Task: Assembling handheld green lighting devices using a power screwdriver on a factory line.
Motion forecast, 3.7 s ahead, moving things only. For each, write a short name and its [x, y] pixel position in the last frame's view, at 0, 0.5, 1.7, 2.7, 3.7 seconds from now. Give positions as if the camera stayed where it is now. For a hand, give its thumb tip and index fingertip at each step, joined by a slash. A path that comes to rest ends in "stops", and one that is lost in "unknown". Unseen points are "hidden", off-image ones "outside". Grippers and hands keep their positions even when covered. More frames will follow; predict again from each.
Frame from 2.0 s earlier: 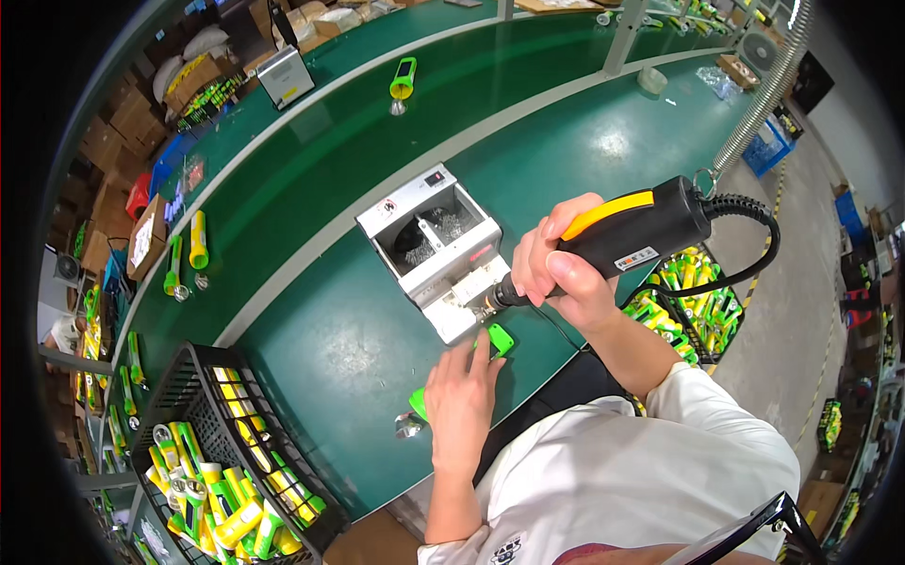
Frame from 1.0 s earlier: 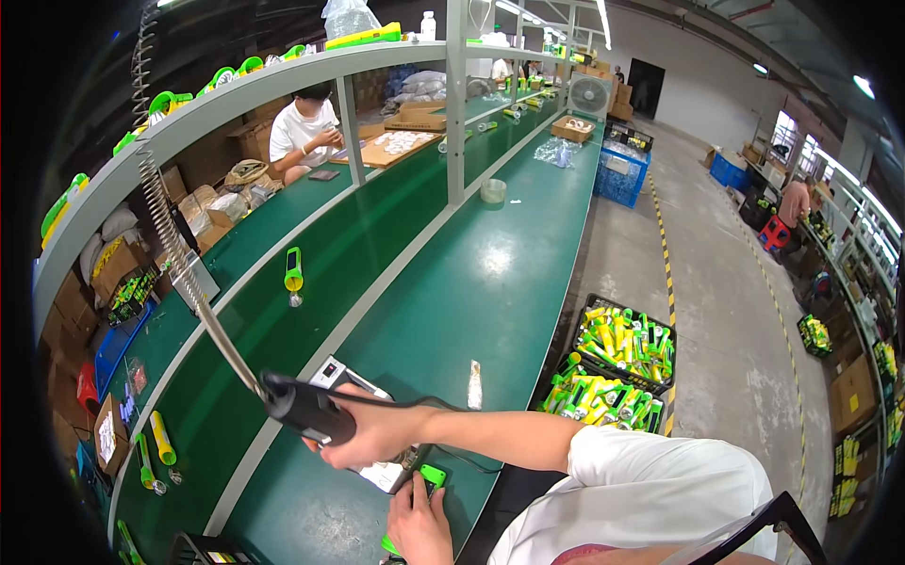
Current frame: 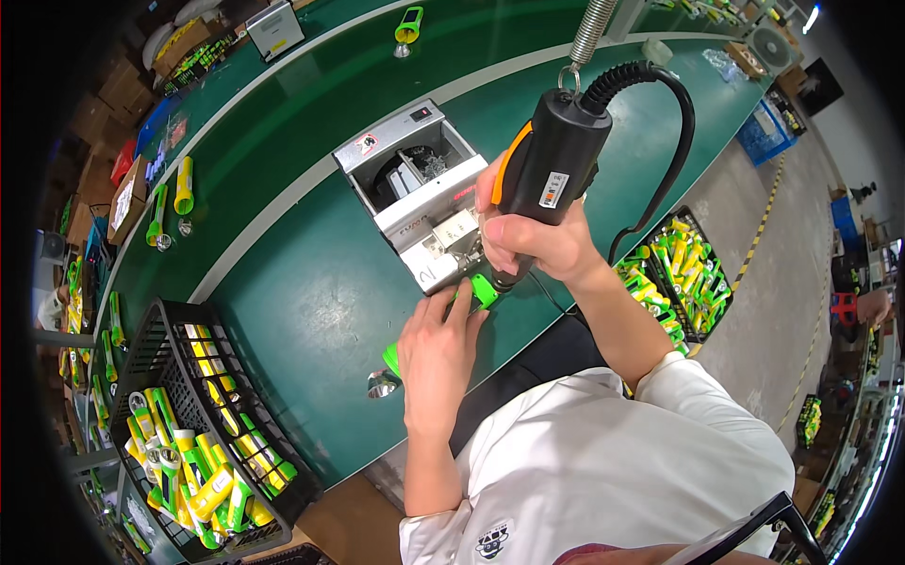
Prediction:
black and orange power screwdriver: [549, 177] [545, 218] [583, 186] [484, 198] [394, 275]
green and yellow flashlight: [441, 323] [438, 322] [449, 325] [450, 330] [465, 310]
left hand: [480, 315]/[466, 285] [476, 312]/[465, 284] [452, 355]/[418, 321] [451, 345]/[431, 321] [448, 346]/[425, 315]
right hand: [488, 233]/[487, 203] [480, 270]/[483, 238] [475, 223]/[484, 180] [406, 265]/[400, 227] [380, 323]/[386, 303]

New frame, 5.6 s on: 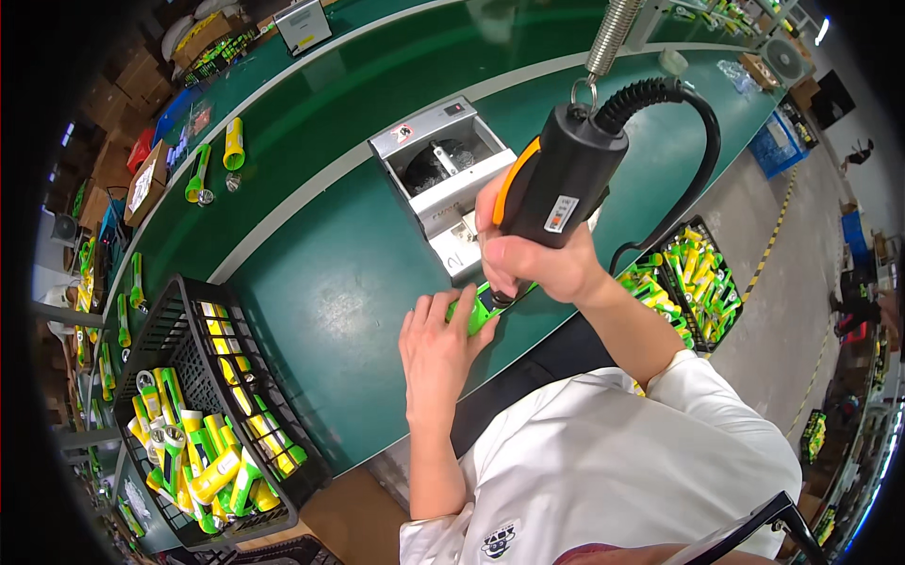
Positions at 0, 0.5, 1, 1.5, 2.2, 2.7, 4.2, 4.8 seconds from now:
black and orange power screwdriver: [557, 186] [542, 214] [496, 255] [480, 263] [695, 181] [688, 154] [666, 132] [619, 166]
green and yellow flashlight: [484, 307] [492, 302] [505, 295] [494, 298] [441, 321] [343, 178] [383, 51] [383, 51]
green and yellow flashlight: [233, 144] [233, 144] [233, 144] [233, 144] [233, 144] [233, 144] [271, 208] [434, 355]
left hand: [489, 322]/[472, 292] [491, 318]/[477, 294] [482, 320]/[465, 300] [476, 321]/[452, 305] [427, 362]/[396, 333] [329, 257]/[294, 216] [257, 229]/[254, 205] [417, 371]/[427, 335]
right hand: [486, 253]/[483, 222] [485, 267]/[484, 241] [462, 303]/[461, 282] [454, 315]/[446, 289] [670, 196]/[656, 168] [658, 163]/[655, 143] [632, 158]/[613, 122] [548, 185]/[545, 151]

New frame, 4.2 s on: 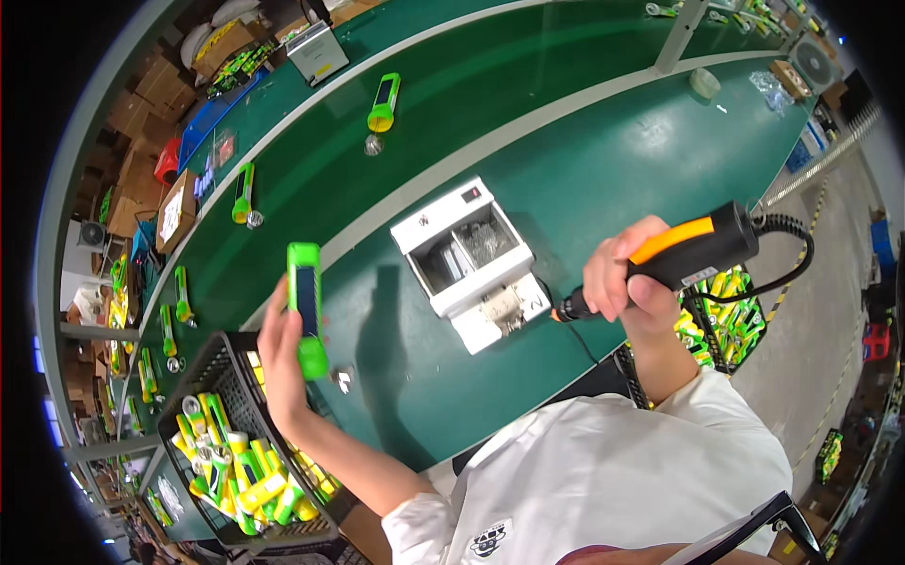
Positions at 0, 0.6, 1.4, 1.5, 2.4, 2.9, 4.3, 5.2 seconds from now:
black and orange power screwdriver: [676, 257] [621, 297] [563, 281] [558, 291] [565, 312] [566, 316] [487, 329] [652, 316]
green and yellow flashlight: [307, 308] [454, 420] [473, 396] [473, 397] [477, 400] [472, 394] stops
left hand: [296, 312]/[289, 280] [443, 422]/[453, 392] [510, 389]/[498, 358] [511, 389]/[499, 357] [521, 390]/[512, 359] [511, 388]/[505, 358] [503, 387]/[490, 356] [510, 387]/[496, 354]
right hand: [636, 288]/[624, 242] [551, 313]/[550, 281] [501, 331]/[497, 305] [498, 341]/[496, 312] [515, 339]/[517, 313] [503, 347]/[506, 316] [467, 366]/[465, 345] [586, 324]/[592, 290]

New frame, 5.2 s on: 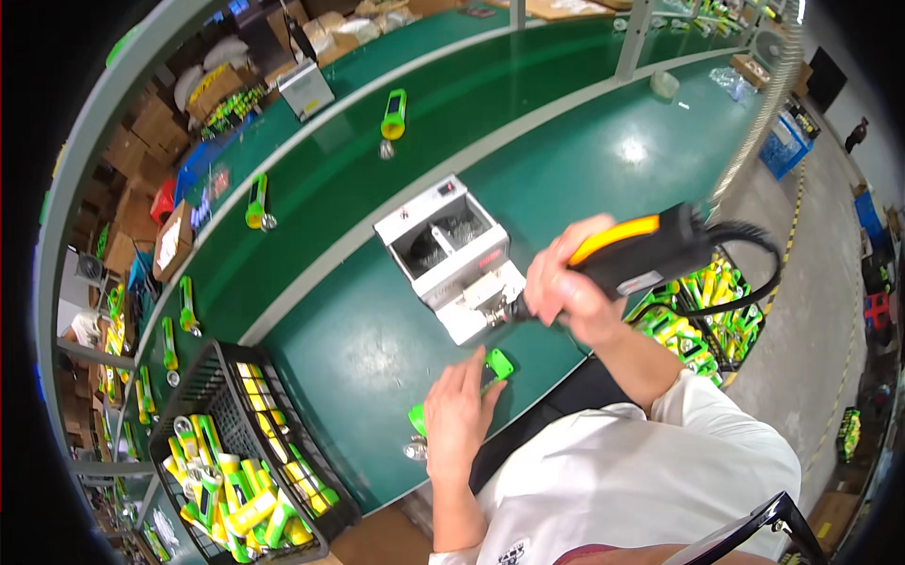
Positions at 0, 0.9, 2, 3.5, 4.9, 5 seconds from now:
black and orange power screwdriver: [622, 260] [502, 227] [532, 321] [517, 263] [486, 339] [483, 343]
green and yellow flashlight: [461, 391] [459, 383] [460, 385] [487, 375] stops
left hand: [500, 388]/[482, 353] [496, 371]/[480, 348] [499, 376]/[482, 354] [488, 392]/[467, 367] stops
right hand: [557, 278]/[558, 244] [456, 288]/[451, 263] [487, 360]/[487, 340] [449, 321]/[445, 289] [444, 381]/[442, 360] [439, 379]/[440, 363]

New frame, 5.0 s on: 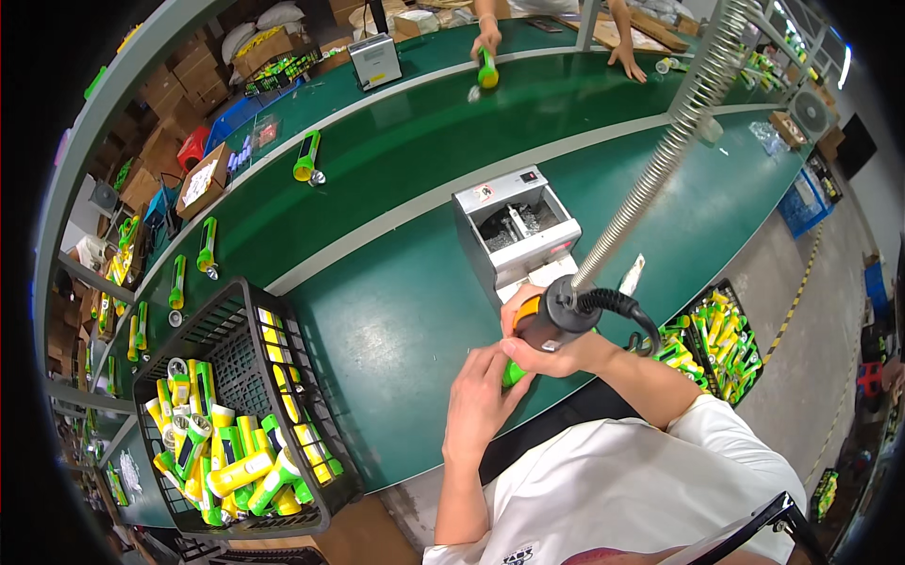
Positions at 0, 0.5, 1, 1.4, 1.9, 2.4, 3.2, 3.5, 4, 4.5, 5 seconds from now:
black and orange power screwdriver: [553, 318] [687, 248] [619, 226] [633, 259] [614, 285] [592, 333] [587, 344] [617, 346] [678, 240] [705, 335] [715, 349]
green and yellow flashlight: [523, 363] [540, 350] [541, 353] [529, 349] [524, 352] [529, 353] [530, 349] [545, 340] [463, 392] [413, 383] [399, 216]
left hand: [528, 376]/[514, 351] [526, 375]/[514, 347] [525, 378]/[515, 346] [531, 366]/[522, 335] [530, 365]/[520, 341] [533, 370]/[526, 338] [523, 374]/[517, 347] [536, 370]/[528, 331] [452, 421]/[433, 396] [388, 428]/[382, 391] [371, 252]/[372, 225]
right hand: [502, 348]/[507, 331] [633, 252]/[644, 223] [555, 255]/[560, 239] [568, 292]/[571, 266] [550, 313]/[554, 289] [537, 361]/[549, 339] [536, 366]/[544, 345] [558, 369]/[564, 345] [664, 262]/[645, 249] [656, 342]/[654, 327] [679, 340]/[683, 325]

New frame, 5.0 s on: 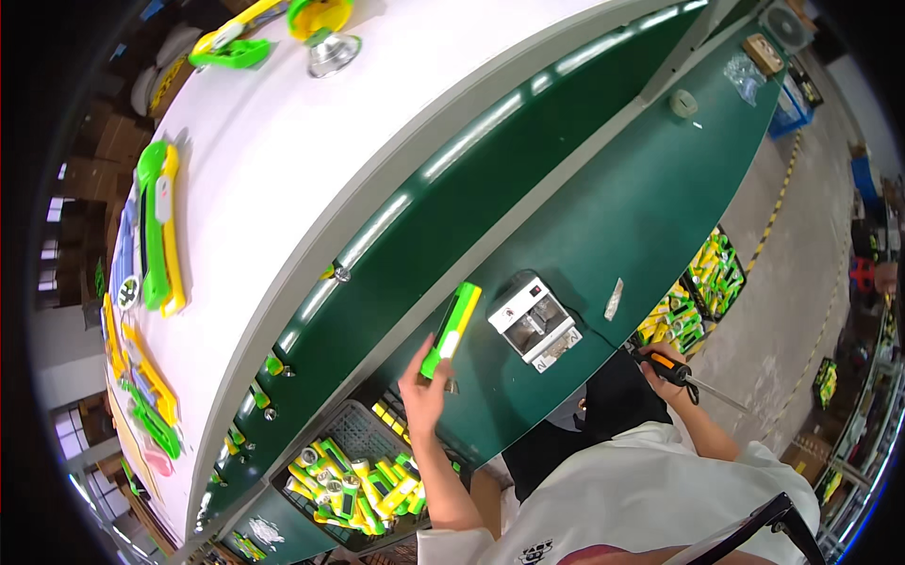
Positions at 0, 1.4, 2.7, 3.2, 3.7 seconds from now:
black and orange power screwdriver: [666, 369] [601, 385] [586, 402] [672, 353] [724, 278]
green and yellow flashlight: [451, 331] [545, 381] [545, 385] [507, 401] [424, 127]
left hand: [448, 368]/[435, 342] [550, 392]/[543, 381] [550, 391]/[544, 380] [507, 425]/[490, 416] [429, 136]/[410, 129]
right hand: [644, 362]/[647, 351] [572, 396]/[573, 386] [560, 416]/[561, 408] [676, 348]/[662, 338] [710, 271]/[712, 261]

